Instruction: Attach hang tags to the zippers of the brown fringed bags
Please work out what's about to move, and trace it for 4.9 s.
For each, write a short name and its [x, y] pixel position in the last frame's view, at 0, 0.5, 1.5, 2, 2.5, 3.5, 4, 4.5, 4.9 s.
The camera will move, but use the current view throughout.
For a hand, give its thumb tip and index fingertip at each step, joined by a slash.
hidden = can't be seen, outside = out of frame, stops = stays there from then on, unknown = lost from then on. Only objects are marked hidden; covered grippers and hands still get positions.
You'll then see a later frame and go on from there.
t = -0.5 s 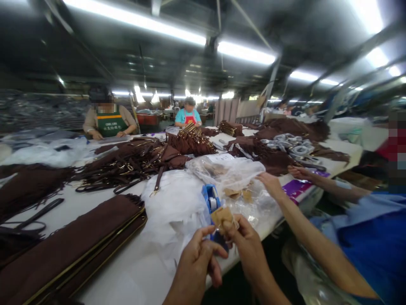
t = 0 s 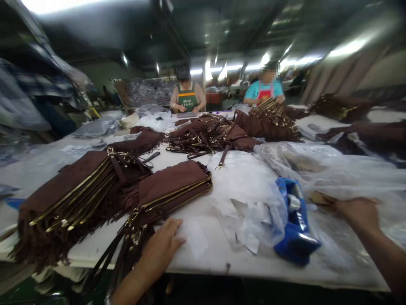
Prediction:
bunch of brown cardboard hang tags: [337, 217] [326, 205] [326, 205] hidden hidden hidden hidden hidden hidden
small translucent plastic sleeve: [195, 238] [193, 229] [231, 266] [147, 257] [124, 276] [105, 304] outside outside outside
small stack of brown fringed bags: [170, 189] [170, 189] [170, 189] [170, 189] [164, 191] [169, 207] stops
left hand: [179, 235]/[182, 222] [189, 228]/[190, 229] [225, 245]/[233, 270] [147, 259]/[153, 261] [125, 258]/[133, 263] [106, 246]/[113, 246] [102, 290]/[102, 304] outside [92, 296]/[101, 301]

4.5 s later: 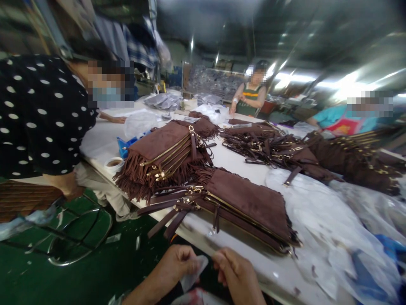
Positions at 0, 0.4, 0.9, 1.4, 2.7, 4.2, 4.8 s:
small translucent plastic sleeve: [195, 271] [184, 252] [190, 247] [197, 236] [207, 235] [222, 236] [220, 238]
left hand: [202, 262]/[195, 268] [191, 246]/[185, 252] [196, 243]/[189, 248] [203, 232]/[194, 238] [212, 225]/[207, 235] [223, 222]/[218, 226] [221, 215]/[219, 221]
right hand: [219, 251]/[217, 266] [210, 217]/[208, 224] [212, 218]/[206, 217] [213, 218]/[214, 228] [218, 223]/[214, 231] [225, 226]/[222, 234] [229, 219]/[224, 225]

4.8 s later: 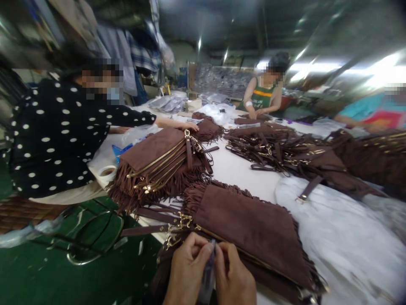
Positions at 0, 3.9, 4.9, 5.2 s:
small translucent plastic sleeve: [207, 276] hidden [202, 286] [204, 287]
small piece of clear tape: hidden outside [266, 283] [209, 253]
right hand: [220, 250]/[216, 255] outside outside/[267, 301] [219, 261]/[211, 268]

